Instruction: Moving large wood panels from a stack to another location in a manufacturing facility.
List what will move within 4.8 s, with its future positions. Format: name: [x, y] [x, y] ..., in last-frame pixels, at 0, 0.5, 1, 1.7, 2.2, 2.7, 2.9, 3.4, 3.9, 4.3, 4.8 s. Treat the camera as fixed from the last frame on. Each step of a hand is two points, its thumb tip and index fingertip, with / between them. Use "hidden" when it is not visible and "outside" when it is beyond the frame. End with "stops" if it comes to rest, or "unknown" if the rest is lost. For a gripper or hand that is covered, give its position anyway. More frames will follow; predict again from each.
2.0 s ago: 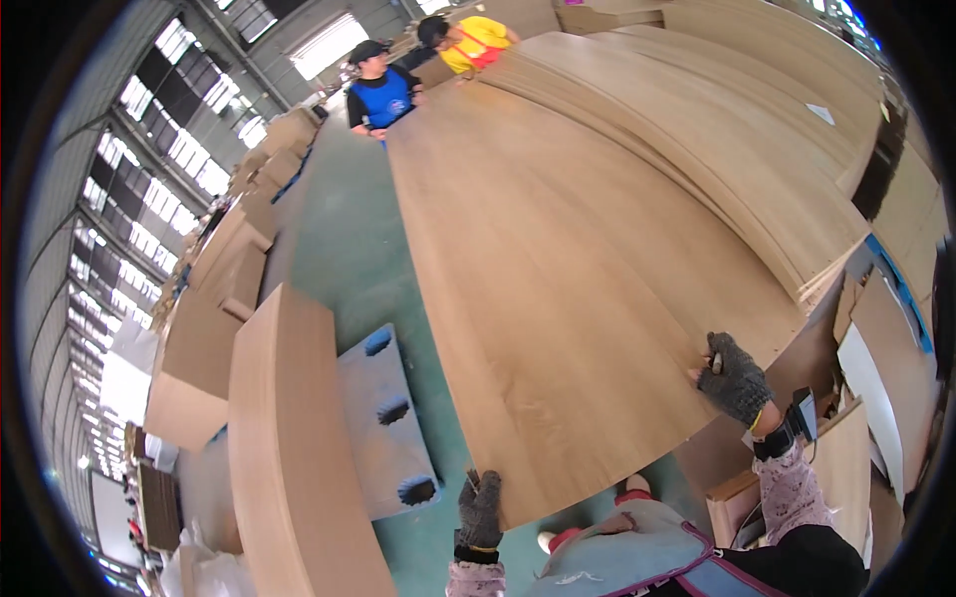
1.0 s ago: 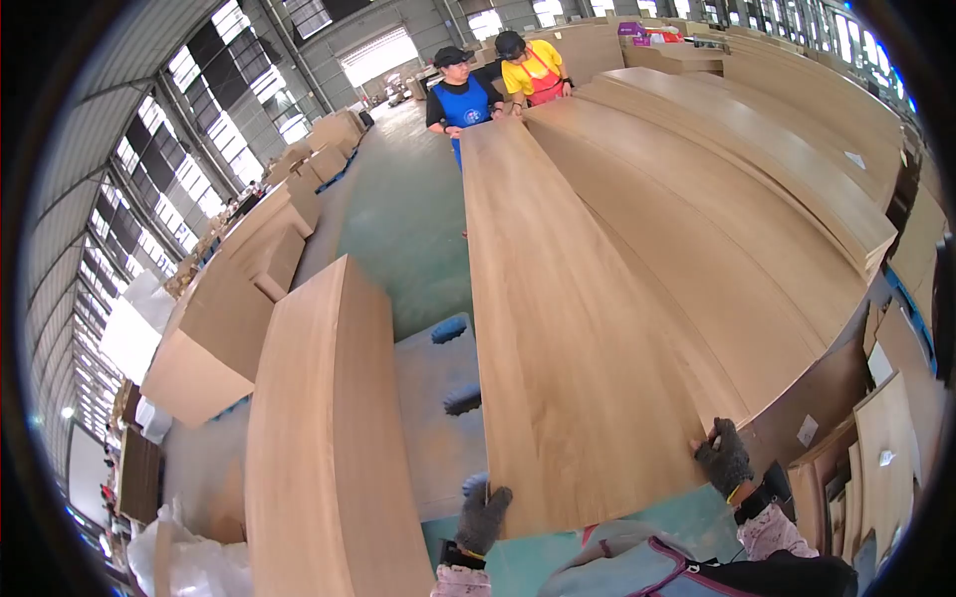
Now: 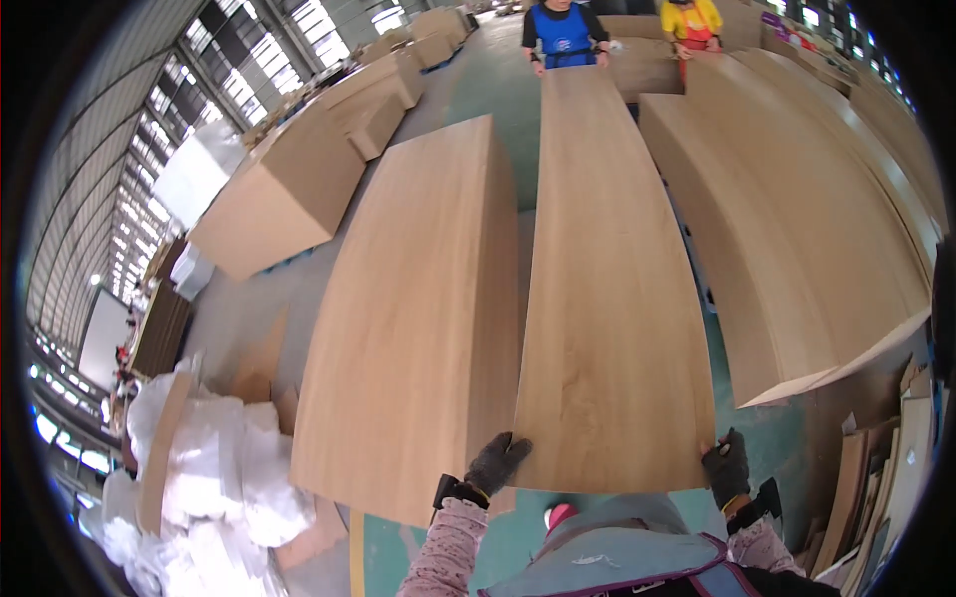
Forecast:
long wood-grain panel: [612, 269] [547, 311] [459, 344] [368, 362] [384, 350] [393, 328] [395, 323] [395, 318] [400, 327] [423, 323] [425, 324]
small metal blade: hidden hidden hidden [438, 510] [455, 486] [443, 486] [442, 489] [526, 509] [488, 533] [499, 560] [503, 559]
left hand: [530, 445]/[516, 438] [468, 499]/[460, 492] [382, 512]/[383, 507] [324, 508]/[329, 508] [323, 492]/[325, 487] [340, 483]/[339, 476] [339, 498]/[340, 493] [370, 520]/[373, 514] [344, 491]/[346, 488] [343, 488]/[348, 490] [335, 483]/[339, 483]
right hand: [705, 449]/[722, 444] [634, 504]/[648, 496] [499, 548]/[512, 537] [421, 529]/[427, 510] [427, 501]/[444, 481] [421, 505]/[437, 488] [422, 511]/[433, 495] [493, 526]/[509, 514] [458, 530]/[474, 526] [470, 548]/[486, 548] [473, 545]/[490, 546]

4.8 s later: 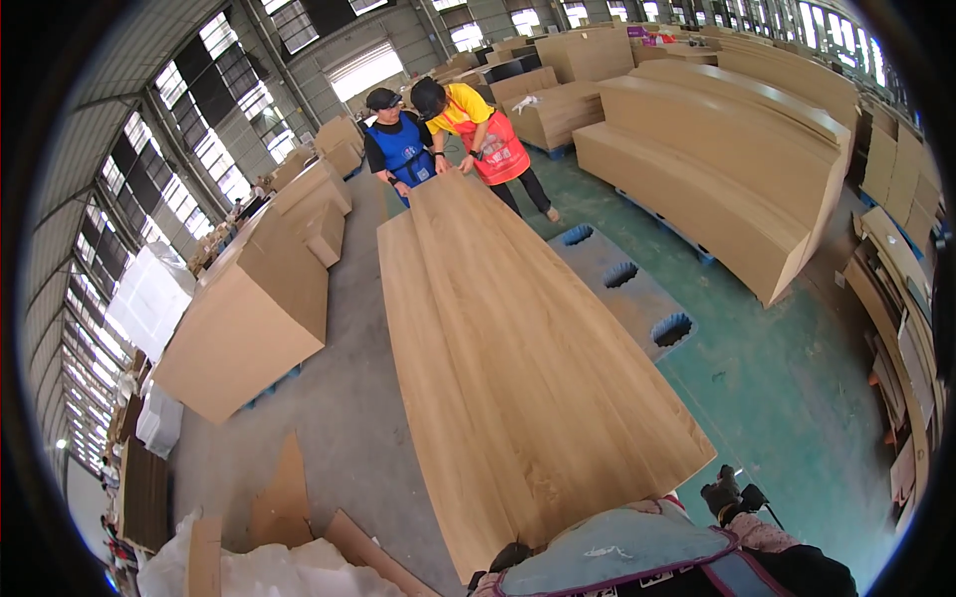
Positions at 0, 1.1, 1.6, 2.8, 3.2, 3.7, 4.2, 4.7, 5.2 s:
long wood-grain panel: [538, 334] [537, 336] [535, 341] [533, 328] [504, 363] [497, 369] [497, 371] [499, 381] [510, 379]
small metal blade: [738, 472] [734, 467] [730, 463] [673, 427] [651, 468] [623, 511] [623, 510] [622, 509] [616, 516]
left hand: [509, 558]/[511, 557] [496, 571]/[494, 566] [492, 583]/[487, 578] [536, 531]/[531, 531] [505, 548]/[499, 550] [478, 576]/[472, 572] [457, 586]/[453, 580] [476, 578]/[470, 575] [474, 575]/[468, 572]
right hand: [704, 490]/[718, 476] [702, 489]/[716, 475] [697, 485]/[710, 470] [656, 463]/[663, 438] [634, 505]/[638, 481] [604, 550]/[611, 530] [611, 543]/[614, 526] [604, 545]/[610, 525] [589, 551]/[597, 531]

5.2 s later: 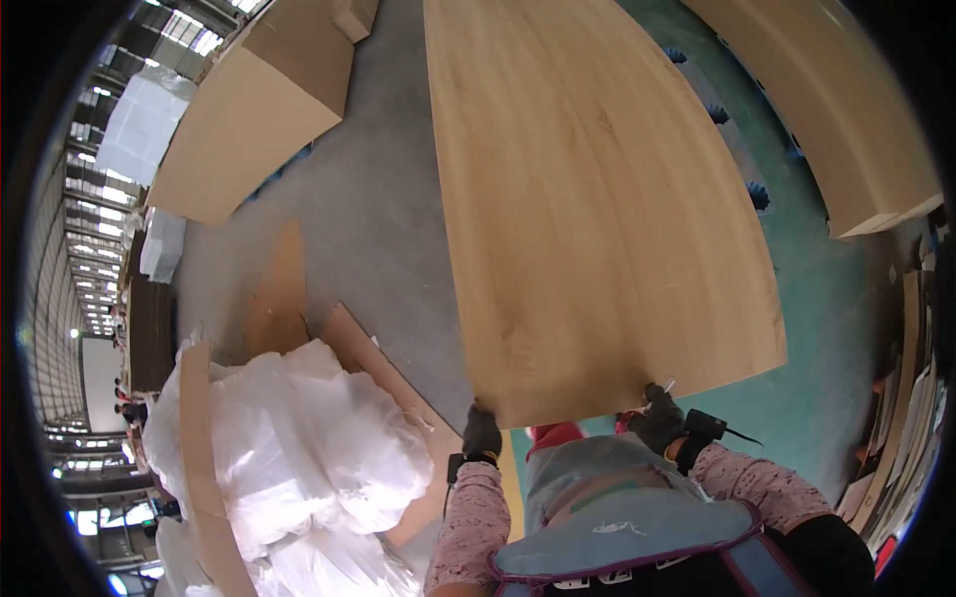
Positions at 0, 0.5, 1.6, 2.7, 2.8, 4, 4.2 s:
long wood-grain panel: [590, 172] [547, 172] stops
small metal blade: [669, 387] hidden [374, 264] [385, 245] [385, 245] [420, 204] [426, 196]
left hand: [486, 412]/[479, 404] [437, 436]/[443, 422] [361, 266]/[374, 276] [360, 234]/[376, 225] [360, 234]/[375, 225] [394, 217]/[403, 212] [422, 195]/[415, 209]
right hand: [630, 419]/[642, 396] [598, 393]/[605, 398] [418, 316]/[435, 286] [388, 258]/[408, 257] [388, 258]/[408, 257] [393, 273]/[399, 277] [452, 319]/[463, 317]

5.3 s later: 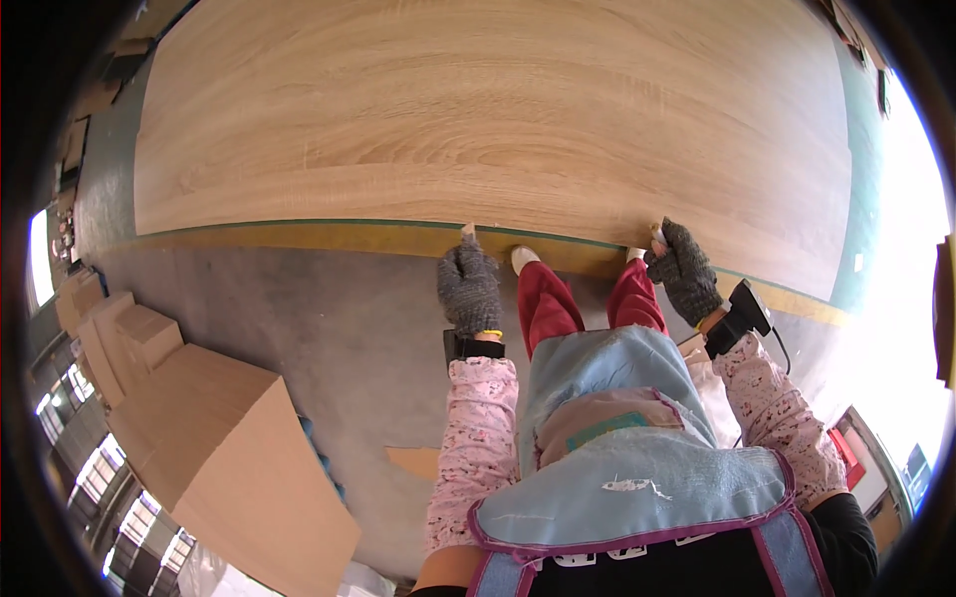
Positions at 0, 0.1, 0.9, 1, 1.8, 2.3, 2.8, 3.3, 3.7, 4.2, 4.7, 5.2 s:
small metal blade: [469, 233] [470, 229] [515, 235] [517, 236] [486, 233] [496, 234] [472, 243] hidden hidden hidden [447, 238] [417, 240]
left hand: [475, 232]/[482, 253] [472, 232]/[480, 253] [510, 240]/[518, 254] [513, 241]/[522, 258] [482, 243]/[487, 257] [491, 247]/[492, 257] [484, 260]/[468, 238] [489, 242]/[491, 242] [508, 255]/[504, 254] [505, 263]/[495, 235] [454, 249]/[459, 256] [432, 248]/[445, 253]

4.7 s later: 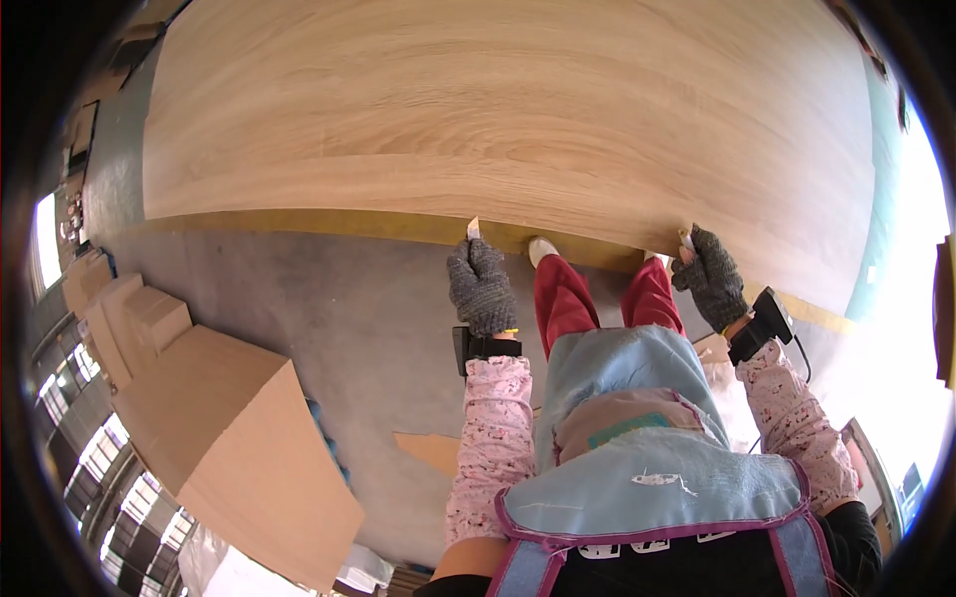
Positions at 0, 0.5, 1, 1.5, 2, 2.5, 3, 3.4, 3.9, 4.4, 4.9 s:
small metal blade: [474, 228] [441, 229] [441, 214] [511, 248] [597, 266] [663, 283] [707, 212] [720, 144] [725, 58] outside hidden
left hand: [480, 240]/[484, 247] [457, 238]/[470, 243] [454, 228]/[458, 228] [525, 270]/[505, 248] [625, 340]/[612, 333] [666, 292]/[656, 285] [713, 225]/[701, 229] [749, 230]/[733, 239] [735, 64]/[726, 74] outside outside
right hand: [685, 250]/[683, 235] [689, 249]/[684, 238] [699, 239]/[695, 225] [639, 250]/[641, 255] [729, 374]/[729, 368] [752, 378]/[750, 374] [809, 338]/[805, 334] [860, 223]/[855, 217] [863, 173]/[858, 174] [844, 78]/[841, 82] unknown

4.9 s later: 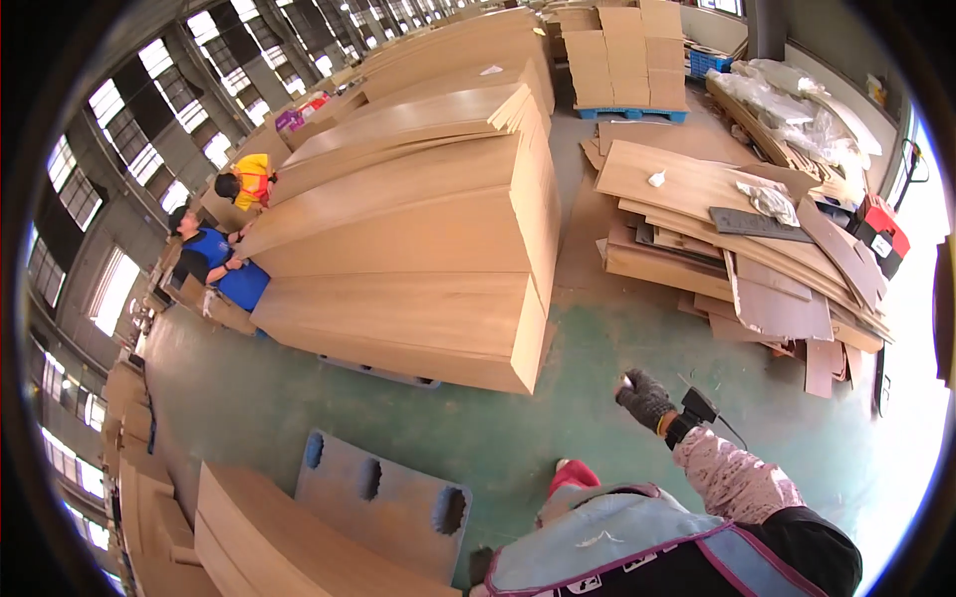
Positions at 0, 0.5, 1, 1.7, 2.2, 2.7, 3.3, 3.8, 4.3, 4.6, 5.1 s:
long wood-grain panel: [381, 227] [381, 227] [381, 227] [420, 170] [405, 184] [397, 186] [385, 183] [388, 164] [412, 156] [414, 155] [424, 185]
small metal blade: [486, 439] [479, 281] [494, 215] hidden hidden hidden hidden hidden hidden hidden hidden
left hand: [483, 535]/[479, 541] [489, 281]/[498, 288] [503, 206]/[513, 218] [497, 220]/[501, 229] [488, 246]/[493, 251] [467, 227]/[470, 237] [441, 225]/[441, 229] [451, 210]/[454, 216] [459, 237]/[463, 242] [456, 224]/[460, 232] [474, 224]/[475, 228]
right hand: [621, 387]/[630, 375] [618, 274]/[619, 286] [564, 176]/[564, 186] [527, 153]/[522, 149] [523, 192]/[510, 180] [518, 223]/[499, 212] [491, 220]/[477, 209] [493, 109]/[499, 102] [488, 88]/[493, 93] [498, 98]/[502, 107] [530, 138]/[536, 149]

